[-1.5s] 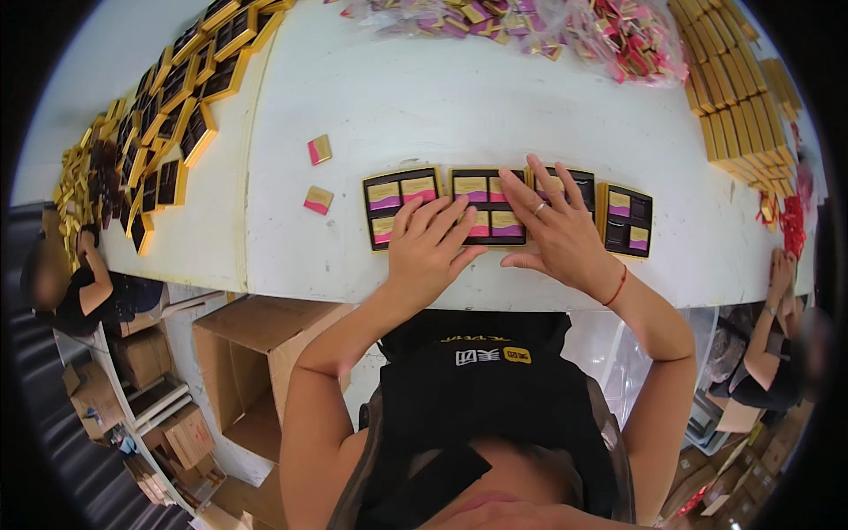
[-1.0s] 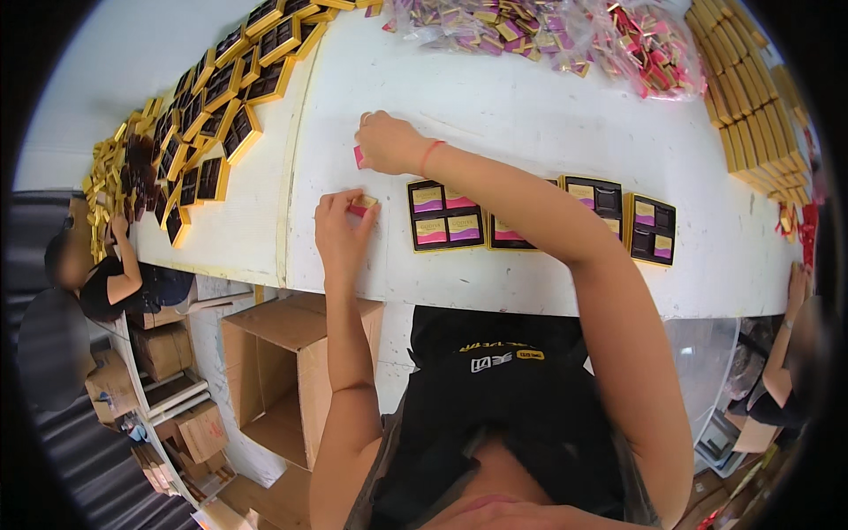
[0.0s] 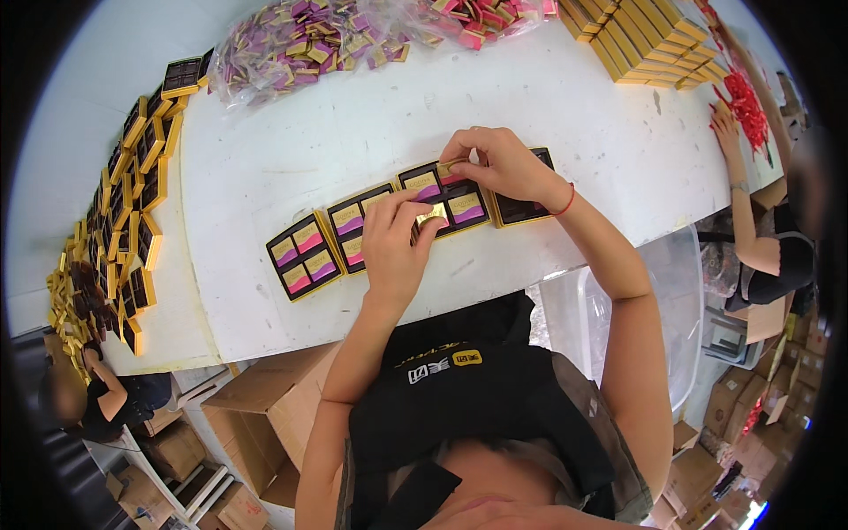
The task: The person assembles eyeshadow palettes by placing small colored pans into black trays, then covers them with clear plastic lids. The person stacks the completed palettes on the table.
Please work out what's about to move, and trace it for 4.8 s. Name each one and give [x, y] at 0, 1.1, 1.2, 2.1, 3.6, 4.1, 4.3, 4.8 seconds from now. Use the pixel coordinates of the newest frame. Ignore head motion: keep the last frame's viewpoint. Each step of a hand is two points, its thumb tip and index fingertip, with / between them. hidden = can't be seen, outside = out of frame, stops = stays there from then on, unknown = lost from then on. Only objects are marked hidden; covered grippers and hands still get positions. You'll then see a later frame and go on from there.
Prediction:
pink and gold pan: [453, 174] [438, 187] [438, 187] hidden hidden hidden hidden hidden
pink and gold pan: [432, 216] [415, 226] [415, 226] hidden hidden hidden hidden hidden
pink and gold pan: hidden [464, 36] [477, 36] [555, 163] hidden [546, 175] stops
pink and gold pan: hidden hidden hidden [504, 199] hidden [519, 209] stops
left hand: [438, 221]/[424, 212] [457, 28]/[464, 17] [457, 39]/[463, 28] [486, 196]/[491, 177] [498, 251]/[513, 205] [543, 289]/[571, 265] [523, 283]/[552, 259] [477, 296]/[491, 268]
right hand: [457, 169]/[446, 164] [469, 40]/[458, 28] [481, 42]/[472, 26] [559, 159]/[552, 144] [543, 196]/[545, 173] [612, 254]/[636, 241] [620, 254]/[635, 239] [671, 294]/[687, 291]

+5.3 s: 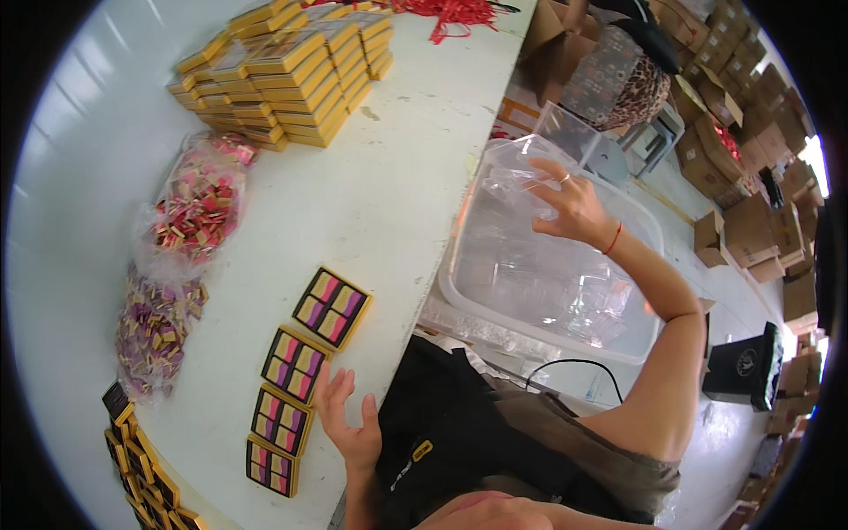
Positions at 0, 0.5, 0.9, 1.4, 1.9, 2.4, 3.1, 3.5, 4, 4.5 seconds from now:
black and gold palette tray: [281, 420] [281, 420] [281, 420] [281, 420] [281, 420] [269, 429] [256, 434] stops
bunch of clear plastic lids: [533, 172] [207, 296] [199, 307] [224, 313] stops
clear plastic lid: hidden hidden [188, 333] [266, 468] [269, 460] [265, 456] [267, 460] [259, 465] stops
clear plastic lid: hidden hidden hidden [178, 355] [231, 449] [254, 452] [249, 442] [251, 434] stops
clear plastic lid: hidden hidden hidden hidden hidden hidden hidden [225, 312] [254, 333] [290, 364]
clear plastic lid: hidden hidden hidden hidden [188, 383] [188, 383] [188, 383] [188, 383] [178, 392] [254, 424]
left hand: [368, 397]/[350, 375] [249, 376]/[187, 359] [221, 335]/[157, 325] [298, 478]/[240, 451] [306, 450]/[250, 435] [306, 445]/[253, 427] [310, 455]/[246, 437] [233, 382]/[195, 360] [201, 376]/[183, 363] [294, 430]/[272, 423]
right hand: [540, 218]/[527, 188] [239, 306]/[201, 289] [187, 290]/[182, 262] [204, 311]/[171, 300] [280, 406]/[259, 430] [317, 424]/[255, 418] [292, 417]/[232, 391] [250, 333]/[193, 297] [284, 345]/[222, 319] [331, 371]/[268, 351]

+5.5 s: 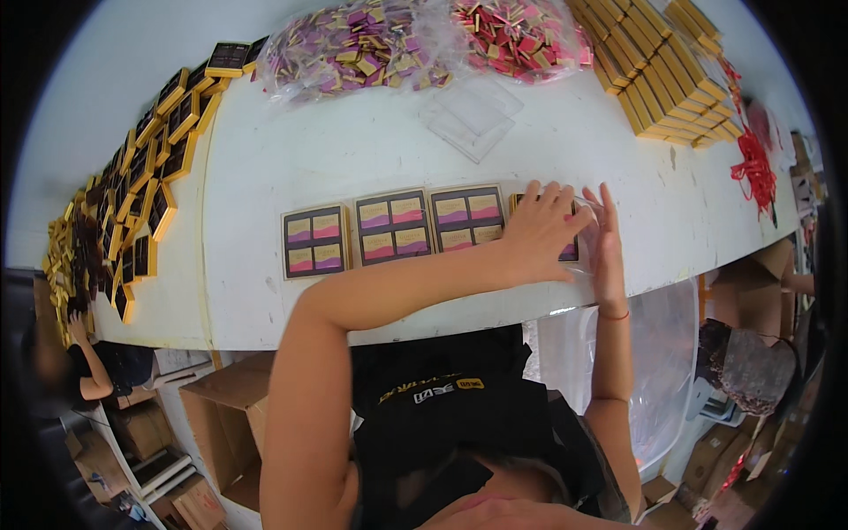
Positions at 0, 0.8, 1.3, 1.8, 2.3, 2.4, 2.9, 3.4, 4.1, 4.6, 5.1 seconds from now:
black and gold palette tray: [315, 241] [315, 241] [315, 241] [315, 241] [315, 241] [315, 241] [314, 243] [313, 244] [355, 237] [461, 218] [700, 199]
black and gold palette tray: [392, 227] [392, 227] [392, 227] [392, 227] [392, 227] [392, 227] [392, 227] [351, 246] [362, 240] [486, 221] [710, 197]
black and gold palette tray: [469, 220] [469, 220] [469, 220] [469, 220] [469, 220] [469, 220] [441, 224] [366, 236] [357, 231] [474, 207] [714, 193]
black and gold palette tray: [546, 227] [522, 223] [518, 225] [517, 228] [520, 226] [519, 226] [431, 223] [342, 241] [367, 235] [510, 211] [728, 192]
clear plastic lid: [572, 232] [523, 219] [515, 224] [512, 228] [516, 227] [515, 228] [425, 226] [335, 245] [367, 235] [512, 212] [729, 192]
left hand: [565, 276]/[579, 209] [494, 274]/[511, 180] [436, 272]/[440, 197] [458, 268]/[446, 195] [460, 264]/[444, 191] [457, 268]/[441, 189] unknown
right hand: [605, 229]/[603, 185] [515, 265]/[515, 198] [522, 264]/[509, 195] [521, 271]/[510, 200] [536, 268]/[525, 211] [536, 267]/[523, 210] [469, 265]/[432, 207] [412, 268]/[368, 208] [359, 261]/[403, 183] [513, 224]/[513, 187] [741, 212]/[721, 200]

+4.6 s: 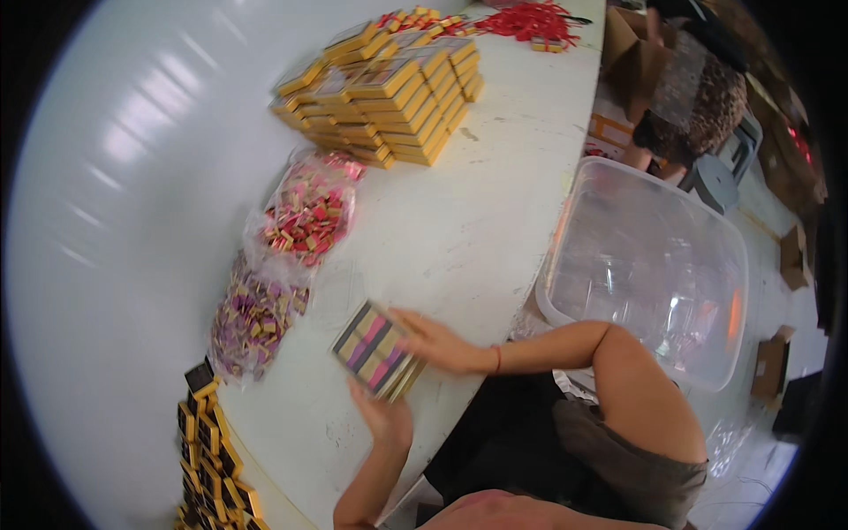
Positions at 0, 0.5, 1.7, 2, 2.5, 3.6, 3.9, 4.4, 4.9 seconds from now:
black and gold palette tray: [386, 363] [515, 122] hidden hidden hidden hidden hidden hidden hidden
black and gold palette tray: [382, 359] [515, 115] hidden hidden hidden hidden hidden hidden hidden
black and gold palette tray: [378, 354] [515, 103] hidden hidden hidden hidden hidden hidden hidden
black and gold palette tray: [374, 347] [514, 90] [482, 83] stops
bunch of clear plastic lids: [336, 299] [336, 299] [343, 299] [367, 275] [395, 251] [390, 244] stops
clear plastic lid: [374, 347] [514, 91] hidden hidden hidden hidden hidden hidden hidden
black and gold palette tray: hidden hidden outside outside [257, 489] [300, 447] [326, 433] stops
black and gold palette tray: hidden hidden [249, 495] [249, 495] [277, 458] [344, 396] [355, 395] [343, 391] [350, 394]
black and gold palette tray: hidden hidden [224, 495] [229, 497] [248, 444] [350, 343] [348, 351] [355, 355] [366, 359]
left hand: [347, 376]/[362, 348] [502, 109]/[501, 117] [291, 407]/[253, 409] [228, 484]/[224, 508] [261, 427]/[243, 430] [363, 435]/[307, 403] [376, 422]/[349, 372] [374, 402]/[330, 376] [312, 419]/[278, 419]
right hand: [399, 341]/[391, 313] [542, 78]/[529, 95] [365, 316]/[331, 284] [388, 283]/[358, 259] [415, 255]/[387, 228] [392, 349]/[367, 304] [403, 346]/[350, 322] [409, 352]/[354, 326] [415, 364]/[363, 332]

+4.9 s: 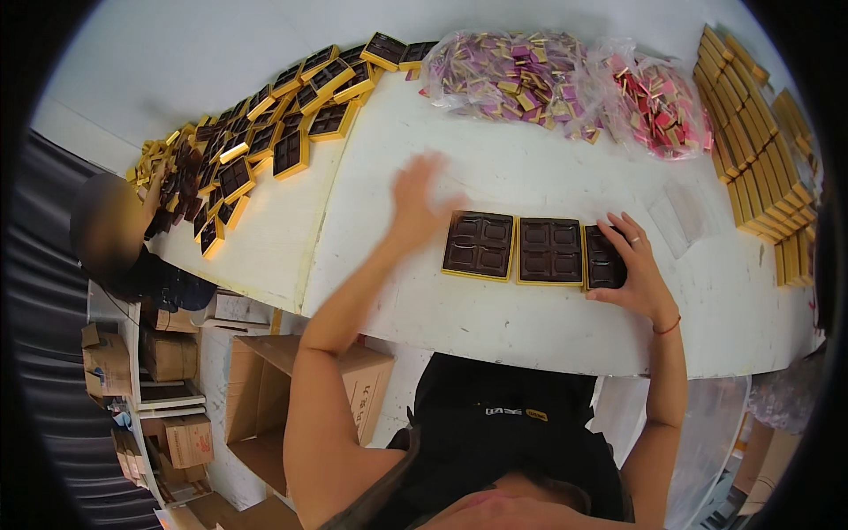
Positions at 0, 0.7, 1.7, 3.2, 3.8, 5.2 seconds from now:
black and gold palette tray: [292, 154] [344, 240] [430, 242] stops
purple and gold pan: hidden hidden hidden [427, 249] [432, 251] [446, 256]
left hand: [448, 198]/[422, 159] [343, 271]/[334, 232] [527, 113]/[518, 103] [419, 218]/[438, 214] [423, 255]/[426, 224] [487, 156]/[484, 155]
right hand: [588, 294]/[599, 224] [588, 292]/[603, 224] [518, 123]/[537, 113] [454, 250]/[451, 240] [453, 292]/[446, 256] [569, 206]/[552, 190]

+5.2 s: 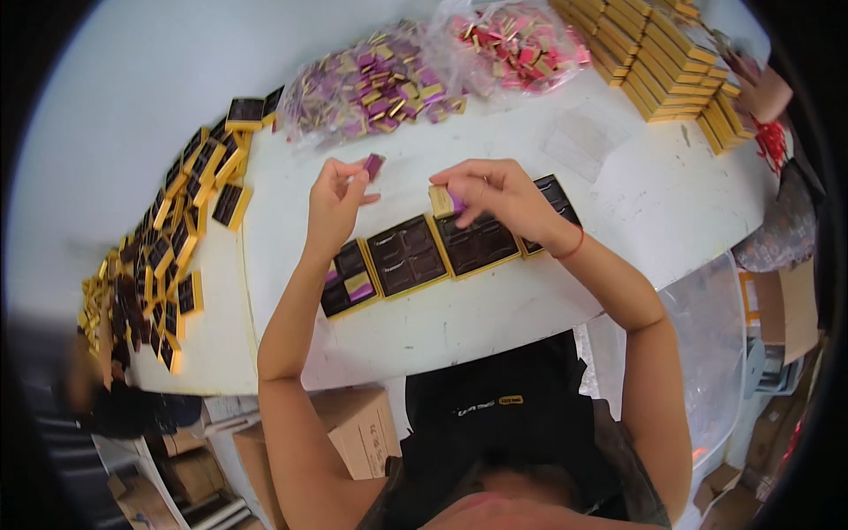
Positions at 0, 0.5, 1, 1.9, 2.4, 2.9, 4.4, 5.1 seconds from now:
purple and gold pan: [372, 167] [382, 248] [390, 246] [389, 247] [389, 247] [389, 247] [389, 247] hidden
purple and gold pan: [445, 200] [439, 245] [426, 265] stops
purple and gold pan: hidden hidden hidden [394, 113] [400, 168] [429, 224] hidden [435, 245]
purple and gold pan: hidden hidden hidden [413, 116] [478, 194] [480, 239] [472, 258] [474, 261]
left hand: [367, 174]/[364, 174] [382, 260]/[385, 238] [388, 263]/[397, 246] [396, 113]/[390, 104] [403, 168]/[404, 152] [433, 234]/[425, 247] [457, 266]/[465, 226] [500, 79]/[488, 65]
right hand: [455, 189]/[433, 181] [439, 250]/[428, 228] [437, 257]/[427, 251] [414, 112]/[421, 107] [489, 194]/[476, 182] [504, 234]/[496, 229] [493, 254]/[495, 248] [531, 73]/[538, 59]

